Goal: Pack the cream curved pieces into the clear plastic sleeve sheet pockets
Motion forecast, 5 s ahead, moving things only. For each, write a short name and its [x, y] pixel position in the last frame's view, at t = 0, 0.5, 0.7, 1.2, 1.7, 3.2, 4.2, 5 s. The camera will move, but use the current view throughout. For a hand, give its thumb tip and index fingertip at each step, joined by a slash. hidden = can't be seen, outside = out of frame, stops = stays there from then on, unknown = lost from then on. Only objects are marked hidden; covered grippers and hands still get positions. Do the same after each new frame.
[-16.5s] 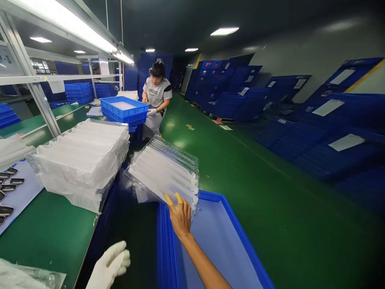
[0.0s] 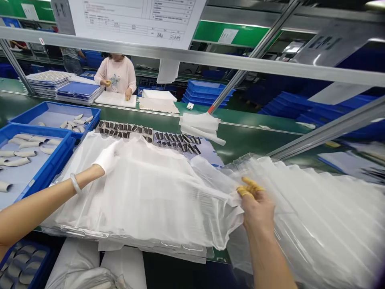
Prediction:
white translucent sleeve sheet: [147, 193] [136, 194] [137, 191] [139, 188] [138, 188] [98, 179] [64, 159] [64, 159]
left hand: [118, 157]/[119, 141] [129, 151]/[119, 135] [129, 149]/[125, 138] [124, 151]/[123, 136] [131, 218]/[124, 221] [74, 206]/[79, 194] outside outside
right hand: [233, 185]/[237, 180] [215, 154]/[215, 155] unknown

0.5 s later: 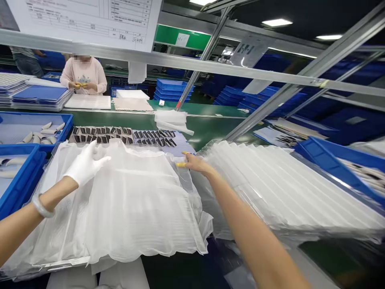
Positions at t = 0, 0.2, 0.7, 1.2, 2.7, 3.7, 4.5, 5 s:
white translucent sleeve sheet: [123, 201] [124, 197] [125, 195] [124, 195] [78, 197] [30, 183] stops
left hand: [110, 158]/[96, 142] [109, 155]/[104, 143] [104, 159]/[101, 143] [122, 228]/[115, 233] [53, 236]/[58, 219] outside outside unknown

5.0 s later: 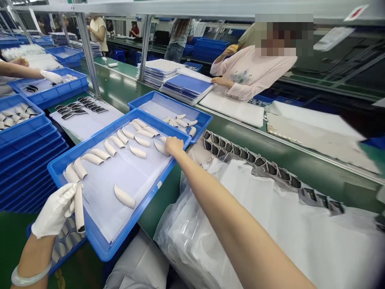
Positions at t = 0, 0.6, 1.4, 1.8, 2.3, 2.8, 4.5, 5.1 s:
cream curved ribbed piece: [100, 192] [125, 199] [136, 265] [145, 285] [125, 269] [122, 273] outside outside
cream curved ribbed piece: [167, 140] [156, 142] [146, 248] [152, 262] [135, 253] [131, 257] [167, 259] [184, 249]
right hand: [163, 147]/[166, 143] [158, 156]/[157, 153] [131, 277]/[134, 247] [150, 250]/[142, 263] [139, 266]/[125, 245] outside/[126, 258] [188, 263]/[171, 280] outside/[167, 267]

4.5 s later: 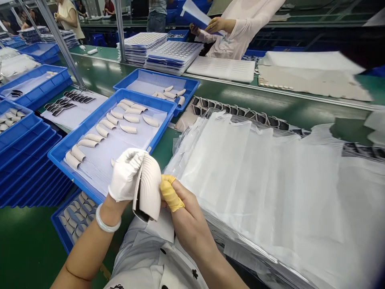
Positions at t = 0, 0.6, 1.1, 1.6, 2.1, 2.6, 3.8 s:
cream curved ribbed piece: [140, 189] [155, 183] [157, 184] [158, 189] [151, 186] [154, 172] [170, 196]
cream curved ribbed piece: [151, 186] [163, 175] hidden hidden hidden hidden [181, 194]
left hand: [140, 152]/[142, 160] [145, 147]/[153, 151] [146, 156]/[148, 161] [154, 159]/[150, 159] [145, 154]/[145, 159] [165, 184]/[152, 154] [162, 173]/[161, 175]
right hand: [159, 175]/[151, 194] [163, 192]/[150, 189] [168, 187]/[150, 191] [164, 186]/[148, 193] [159, 185]/[143, 191] [158, 182]/[150, 184] [188, 226]/[163, 189]

